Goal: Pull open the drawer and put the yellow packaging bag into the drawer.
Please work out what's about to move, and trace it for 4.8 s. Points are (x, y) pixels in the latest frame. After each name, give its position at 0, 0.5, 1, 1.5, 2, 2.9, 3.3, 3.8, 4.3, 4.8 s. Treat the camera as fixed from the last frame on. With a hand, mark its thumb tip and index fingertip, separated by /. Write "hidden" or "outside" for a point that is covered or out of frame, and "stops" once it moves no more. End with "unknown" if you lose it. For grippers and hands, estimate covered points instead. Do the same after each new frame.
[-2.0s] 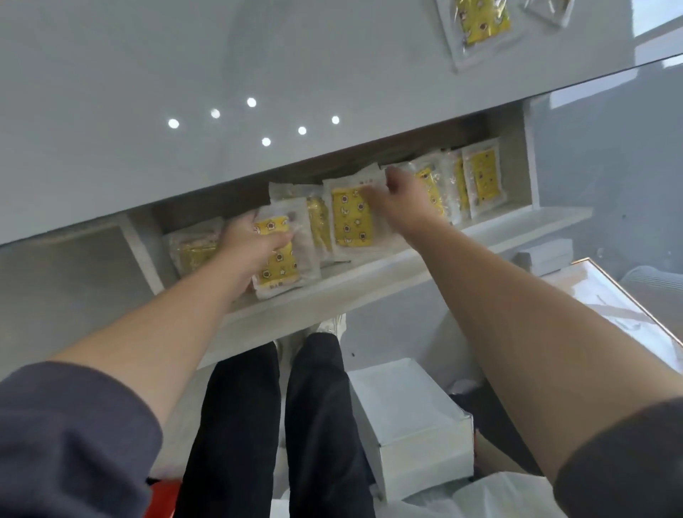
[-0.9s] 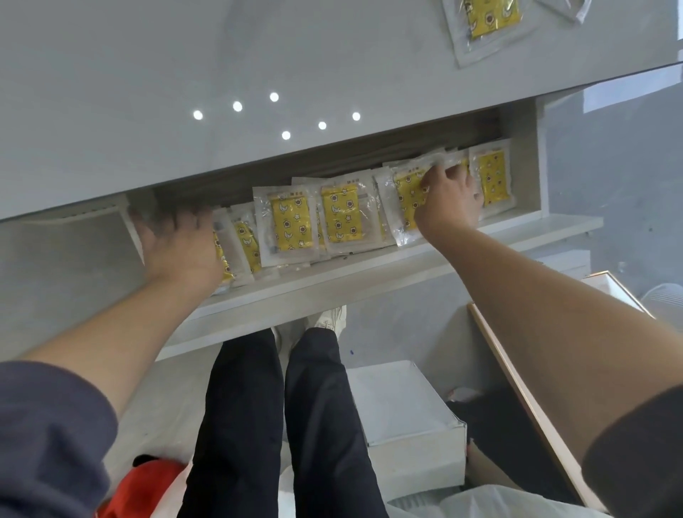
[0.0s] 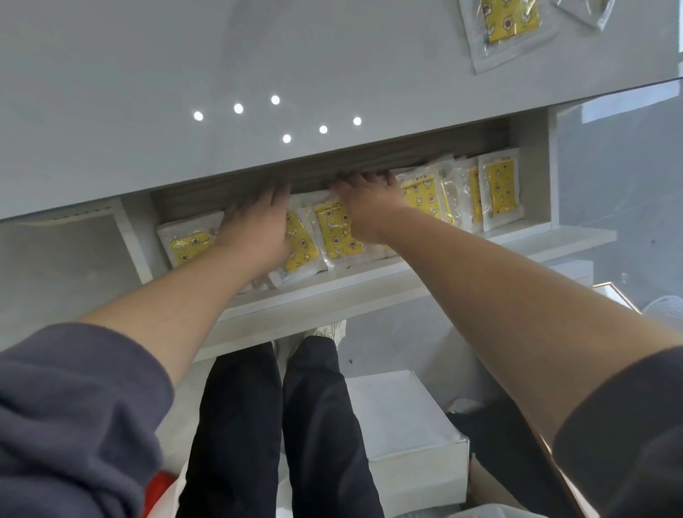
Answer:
yellow patterned packet in clear wrapper: (509, 18) (509, 18) (509, 18) (509, 18) outside (298, 224) (228, 255) (235, 259) (234, 270) (225, 258)
yellow patterned packet in clear wrapper: (587, 10) (587, 10) (587, 10) (587, 10) outside (420, 205) (311, 234) (294, 232) (295, 238) (298, 237)
yellow patterned packet in clear wrapper: (338, 229) (343, 225) (271, 246) (271, 246) (271, 246) (271, 246) (271, 246) (271, 246) (271, 246) hidden
left hand: (282, 234)/(284, 179) (324, 217)/(328, 173) (385, 205)/(389, 167) (471, 145)/(469, 151) (515, 8)/outside (284, 209)/(281, 200) (222, 235)/(222, 220) (244, 243)/(230, 203) (266, 245)/(259, 198) (271, 245)/(270, 199)
right hand: (359, 216)/(329, 173) (435, 185)/(424, 147) (478, 186)/(462, 149) (540, 125)/(523, 122) outside (410, 215)/(433, 228) (322, 235)/(337, 236) (306, 229)/(289, 188) (320, 218)/(304, 178) (331, 223)/(319, 180)

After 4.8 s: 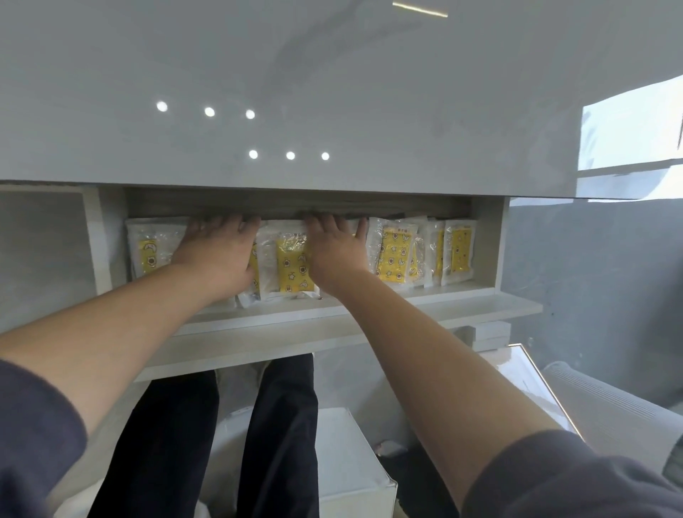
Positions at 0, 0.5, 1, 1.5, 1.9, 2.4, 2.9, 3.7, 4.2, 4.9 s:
yellow patterned packet in clear wrapper: (394, 255) (394, 255) (394, 255) (399, 251) (400, 252) (382, 265) (385, 267) (400, 260) stops
left hand: (248, 262)/(255, 216) (270, 263)/(279, 214) (271, 258)/(281, 207) (278, 254)/(284, 203) (284, 257)/(294, 211) (291, 254)/(297, 208) (303, 246)/(304, 212) (328, 243)/(326, 212) (347, 243)/(347, 213) (356, 242)/(357, 217)
right hand: (311, 252)/(307, 209) (325, 252)/(316, 211) (332, 248)/(324, 204) (349, 244)/(342, 202) (357, 240)/(356, 191) (383, 248)/(379, 204) (394, 246)/(386, 210) (422, 245)/(411, 202) (444, 245)/(434, 206) (459, 252)/(453, 217)

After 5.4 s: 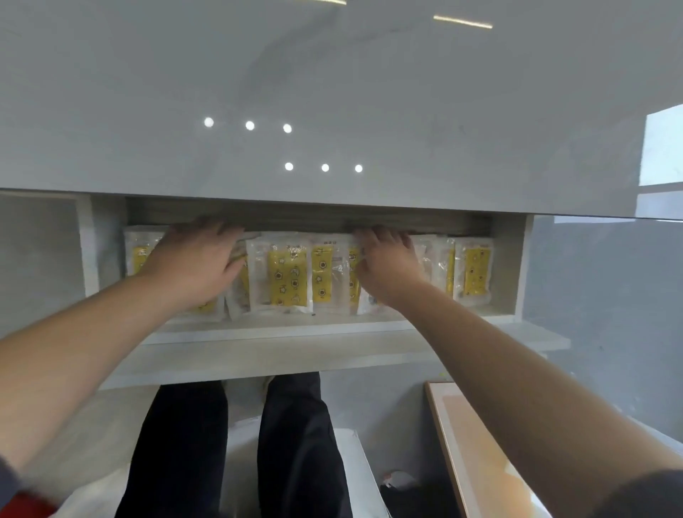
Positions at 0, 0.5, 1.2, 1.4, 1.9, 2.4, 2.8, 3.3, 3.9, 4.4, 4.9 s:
yellow patterned packet in clear wrapper: (201, 294) (201, 294) (201, 294) (201, 294) (201, 294) (201, 294) (201, 294) (201, 294) (201, 294) (201, 294) (192, 283)
yellow patterned packet in clear wrapper: (384, 283) (399, 277) (420, 275) stops
left hand: (239, 257)/(233, 230) (339, 295)/(366, 234) (391, 272)/(389, 224) (415, 273)/(409, 226) (418, 267)/(432, 226) (419, 269)/(432, 222) (404, 254)/(407, 220) (343, 272)/(331, 227) (322, 274)/(311, 228) (283, 286)/(279, 229) (239, 271)/(208, 215)
right hand: (365, 259)/(357, 226) (382, 292)/(412, 229) (465, 265)/(470, 232) (462, 271)/(462, 233) (468, 263)/(455, 227) (469, 265)/(451, 225) (471, 266)/(464, 228) (383, 261)/(390, 225) (380, 252)/(374, 238) (323, 246)/(321, 230) (296, 252)/(286, 219)

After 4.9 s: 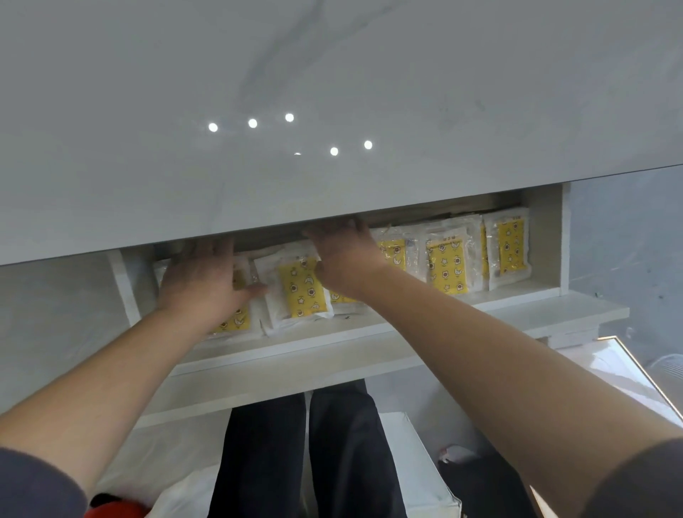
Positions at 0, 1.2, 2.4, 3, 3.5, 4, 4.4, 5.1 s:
yellow patterned packet in clear wrapper: (226, 308) (195, 308) (191, 302) stops
yellow patterned packet in clear wrapper: (302, 286) (254, 303) (278, 296) (279, 307) (269, 292) stops
left hand: (268, 288)/(229, 237) (209, 255)/(199, 258) (277, 258)/(276, 253) (319, 265)/(308, 232) (347, 272)/(329, 232) (341, 278)/(332, 228) (371, 272)/(369, 216) (411, 255)/(409, 215)
right hand: (320, 260)/(305, 228) (274, 256)/(264, 259) (322, 240)/(319, 240) (350, 241)/(346, 223) (367, 248)/(378, 249) (386, 238)/(389, 245) (409, 248)/(398, 216) (486, 239)/(469, 205)

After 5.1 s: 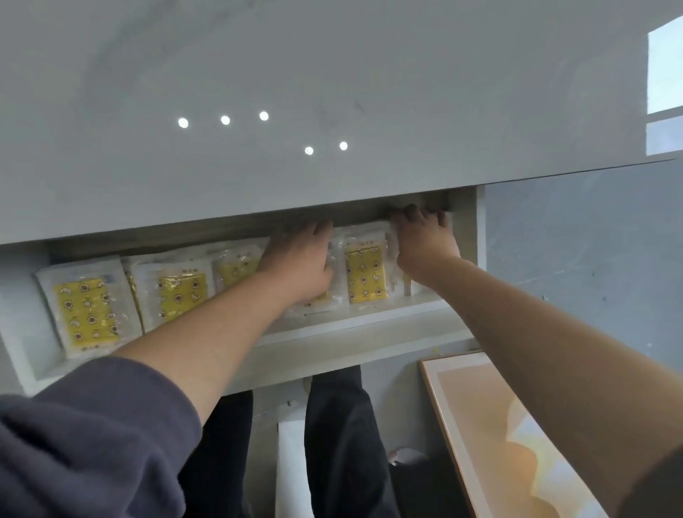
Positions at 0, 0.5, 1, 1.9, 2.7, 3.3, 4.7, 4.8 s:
yellow patterned packet in clear wrapper: (365, 273) (365, 273) (376, 278) (370, 271) (374, 258) (377, 261) (366, 265) (366, 265)
left hand: (327, 258)/(327, 217) (359, 249)/(352, 221) (389, 251)/(391, 213) (383, 275)/(369, 211) (375, 223)/(364, 224) (372, 246)/(364, 215) (344, 297)/(347, 221) (320, 307)/(333, 223)
right hand: (406, 243)/(392, 208) (431, 231)/(418, 206) (433, 235)/(417, 206) (409, 263)/(415, 202) (421, 235)/(408, 202) (423, 236)/(417, 201) (409, 255)/(393, 208) (411, 257)/(391, 210)

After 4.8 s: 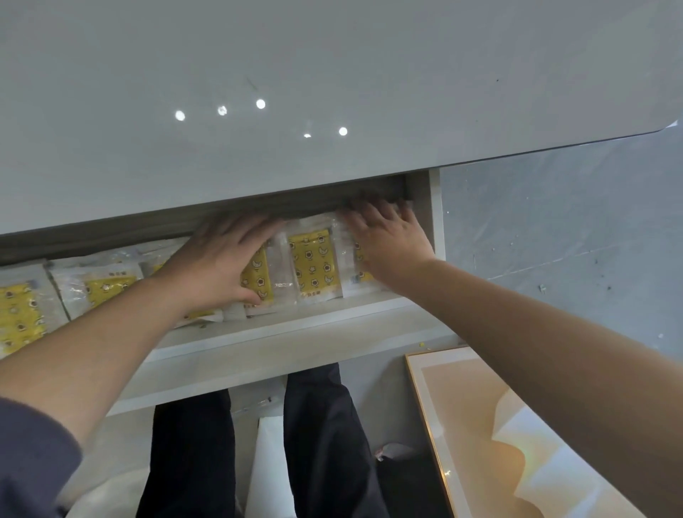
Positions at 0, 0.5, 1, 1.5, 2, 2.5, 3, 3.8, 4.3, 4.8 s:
left hand: (263, 308)/(276, 218) (267, 289)/(266, 212) (263, 262)/(258, 211) (173, 284)/(159, 243) (104, 289)/(87, 251) (51, 285)/(34, 284) (123, 292)/(113, 252) (243, 256)/(241, 215) (249, 248)/(259, 214) (297, 252)/(298, 213)
right hand: (366, 252)/(340, 201) (313, 260)/(301, 209) (309, 249)/(289, 207) (247, 260)/(226, 219) (207, 271)/(189, 222) (158, 277)/(137, 229) (207, 269)/(191, 225) (314, 232)/(297, 185) (364, 234)/(346, 196) (367, 243)/(361, 197)

